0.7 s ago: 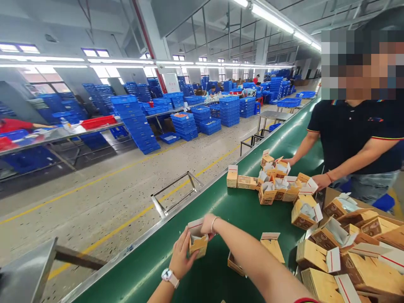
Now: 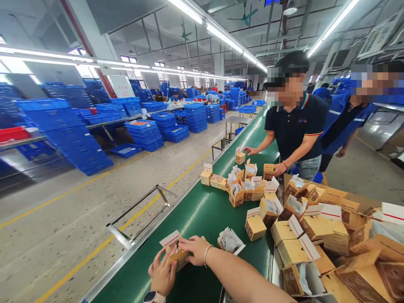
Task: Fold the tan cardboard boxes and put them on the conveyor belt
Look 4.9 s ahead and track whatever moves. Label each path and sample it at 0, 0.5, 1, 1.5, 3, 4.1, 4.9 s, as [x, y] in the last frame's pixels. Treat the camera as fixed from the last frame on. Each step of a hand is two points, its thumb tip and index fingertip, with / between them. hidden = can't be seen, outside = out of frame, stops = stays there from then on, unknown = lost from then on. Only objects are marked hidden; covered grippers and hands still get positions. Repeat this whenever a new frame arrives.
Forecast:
small tan cardboard box: [177, 253] [181, 244] [186, 235] [203, 213] stops
small tan cardboard box: outside outside outside outside outside [248, 270] [251, 261]
left hand: [173, 259]/[178, 250] [175, 243]/[172, 244] unknown
right hand: [186, 263]/[174, 249] [181, 248]/[188, 236] [187, 230]/[194, 223] outside/[235, 297] outside [255, 275]/[250, 275] [259, 268]/[259, 273]

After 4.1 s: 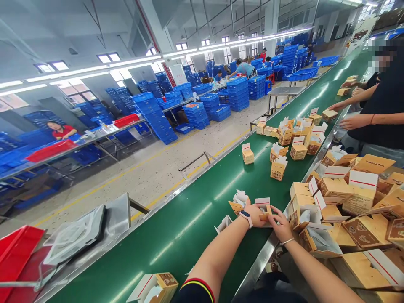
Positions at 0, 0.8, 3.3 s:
small tan cardboard box: [264, 211] [268, 208] [250, 160]
small tan cardboard box: [239, 204] [239, 204] [225, 160]
right hand: [269, 216]/[266, 218] [274, 213]/[274, 220] [222, 158]/[225, 162]

